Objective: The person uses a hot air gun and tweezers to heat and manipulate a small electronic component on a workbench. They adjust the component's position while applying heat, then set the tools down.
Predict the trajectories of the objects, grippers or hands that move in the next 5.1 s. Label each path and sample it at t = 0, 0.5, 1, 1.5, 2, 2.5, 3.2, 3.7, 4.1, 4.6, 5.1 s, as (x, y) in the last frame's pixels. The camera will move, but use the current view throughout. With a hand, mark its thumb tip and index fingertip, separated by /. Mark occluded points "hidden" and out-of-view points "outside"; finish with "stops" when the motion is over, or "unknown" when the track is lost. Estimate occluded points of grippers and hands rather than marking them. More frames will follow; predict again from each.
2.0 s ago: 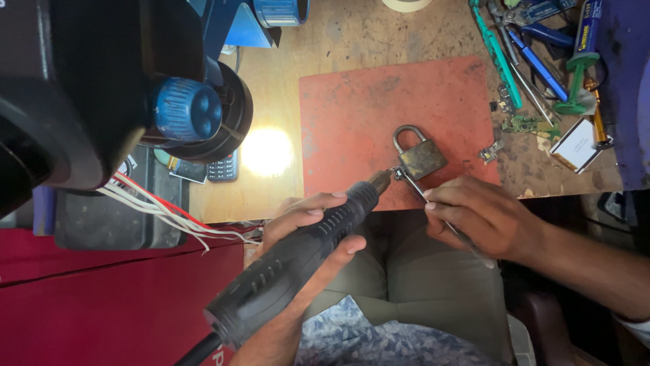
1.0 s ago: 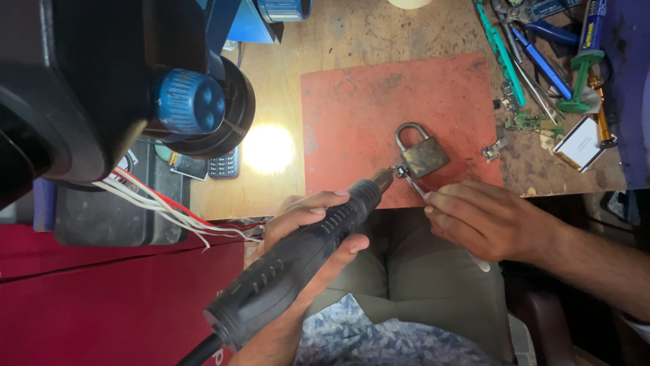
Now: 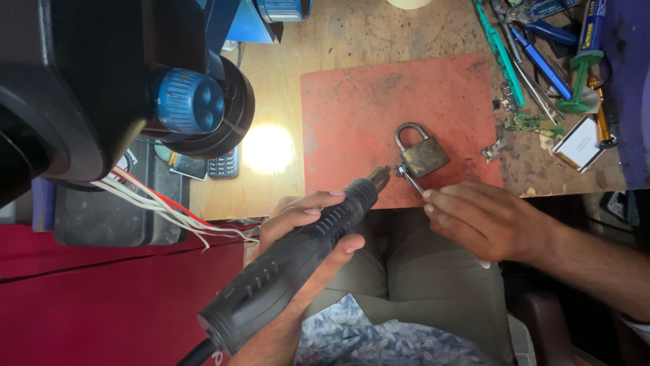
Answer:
metal tweezers: (443, 216) (444, 218) (443, 220) (439, 218) (437, 218) (448, 222) (462, 205) (446, 222) (437, 221) stops
right hand: (436, 223)/(433, 208) (436, 222)/(435, 208) (435, 224)/(436, 211) (434, 219)/(432, 209) (435, 220)/(433, 211) (436, 226)/(437, 210) (441, 203)/(451, 189) (433, 225)/(435, 212) (426, 223)/(430, 211) (426, 220)/(432, 211) (426, 217)/(433, 210)

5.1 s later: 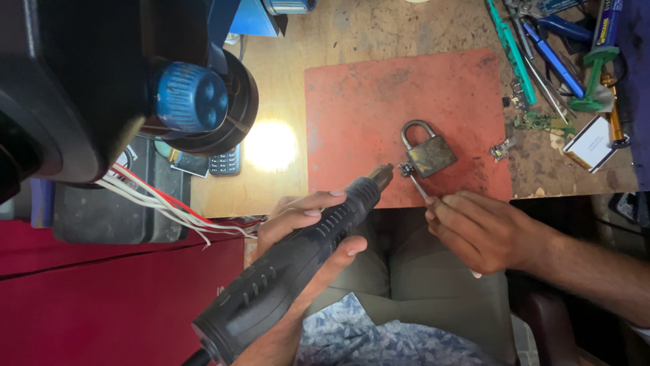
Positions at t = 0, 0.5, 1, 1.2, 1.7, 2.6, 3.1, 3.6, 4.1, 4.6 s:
right hand: (431, 218)/(438, 212) (430, 218)/(439, 210) (431, 219)/(440, 211) (431, 223)/(445, 220) (433, 227)/(436, 212) (436, 225)/(438, 210) (440, 228)/(441, 213) (441, 226)/(441, 213) (441, 225)/(443, 213) (436, 225)/(440, 211)

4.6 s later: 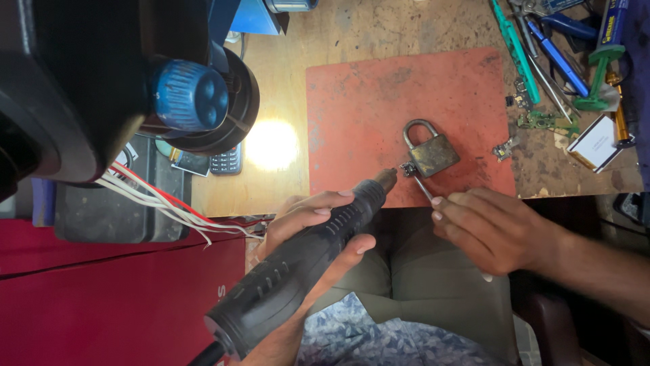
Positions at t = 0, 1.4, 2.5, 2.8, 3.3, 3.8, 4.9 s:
metal tweezers: (450, 225) (451, 222) (451, 221) (451, 221) (451, 222) (450, 222) (456, 212)
right hand: (437, 223)/(441, 210) (441, 223)/(443, 209) (442, 220)/(444, 210) (442, 220)/(443, 208) (442, 221)/(442, 208) (442, 220)/(442, 209) (445, 205)/(439, 197)

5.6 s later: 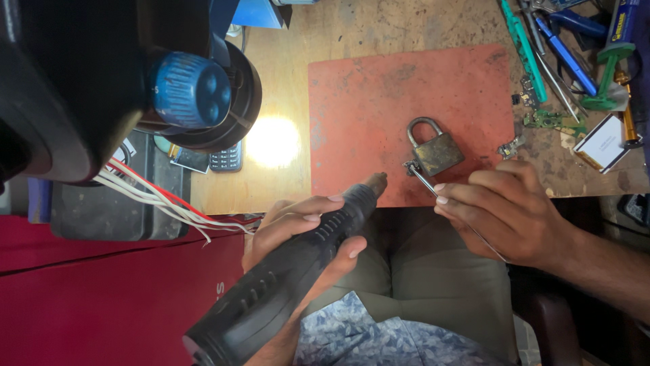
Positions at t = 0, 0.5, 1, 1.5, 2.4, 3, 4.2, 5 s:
right hand: (442, 208)/(442, 199) (442, 208)/(443, 201) (454, 209)/(450, 208) (446, 211)/(450, 211) (445, 206)/(446, 201) stops

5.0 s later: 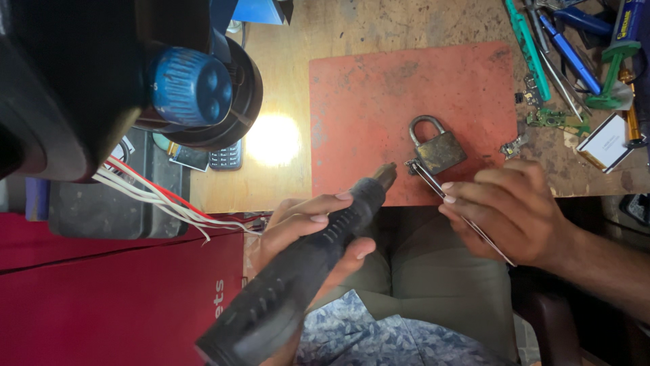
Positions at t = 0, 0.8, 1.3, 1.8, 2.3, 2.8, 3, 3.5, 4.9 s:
black hot air gun: (297, 266) (310, 266) (310, 266) (313, 266) (312, 265) (309, 266) (309, 266) (309, 265) (321, 258)
left hand: (376, 244)/(321, 216) (389, 247)/(334, 216) (389, 248)/(334, 218) (392, 253)/(339, 216) (391, 250)/(337, 215) (389, 249)/(336, 216) (389, 249)/(335, 215) (390, 249)/(336, 214) (397, 250)/(346, 211)
right hand: (447, 206)/(450, 201) (446, 206)/(448, 196) (451, 209)/(459, 204) (451, 208)/(463, 208) (449, 208)/(459, 204) (451, 209)/(459, 204) (453, 207)/(453, 198) stops

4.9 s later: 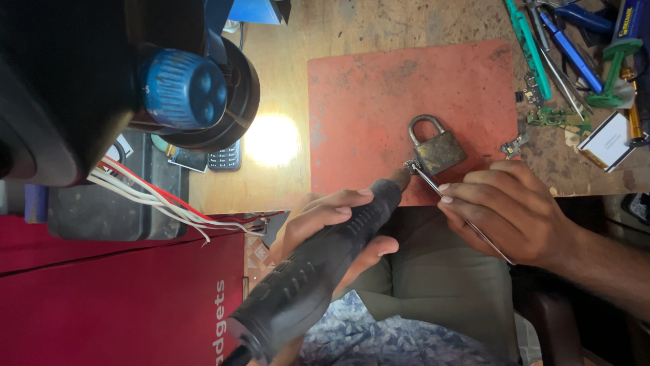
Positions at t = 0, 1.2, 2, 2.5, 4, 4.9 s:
black hot air gun: (319, 259) (310, 260) (317, 265) (321, 260) (294, 274) (302, 269)
metal tweezers: (463, 215) (462, 215) (491, 186) (493, 188) (454, 224) (449, 214)
left hand: (394, 251)/(342, 212) (387, 244)/(335, 211) (393, 258)/(341, 215) (396, 250)/(346, 209) (368, 255)/(301, 230) (377, 247)/(322, 220)
right hand: (448, 207)/(447, 198) (446, 208)/(445, 200) (467, 181)/(483, 167) (467, 174)/(483, 163) (439, 222)/(448, 217) (435, 216)/(439, 204)

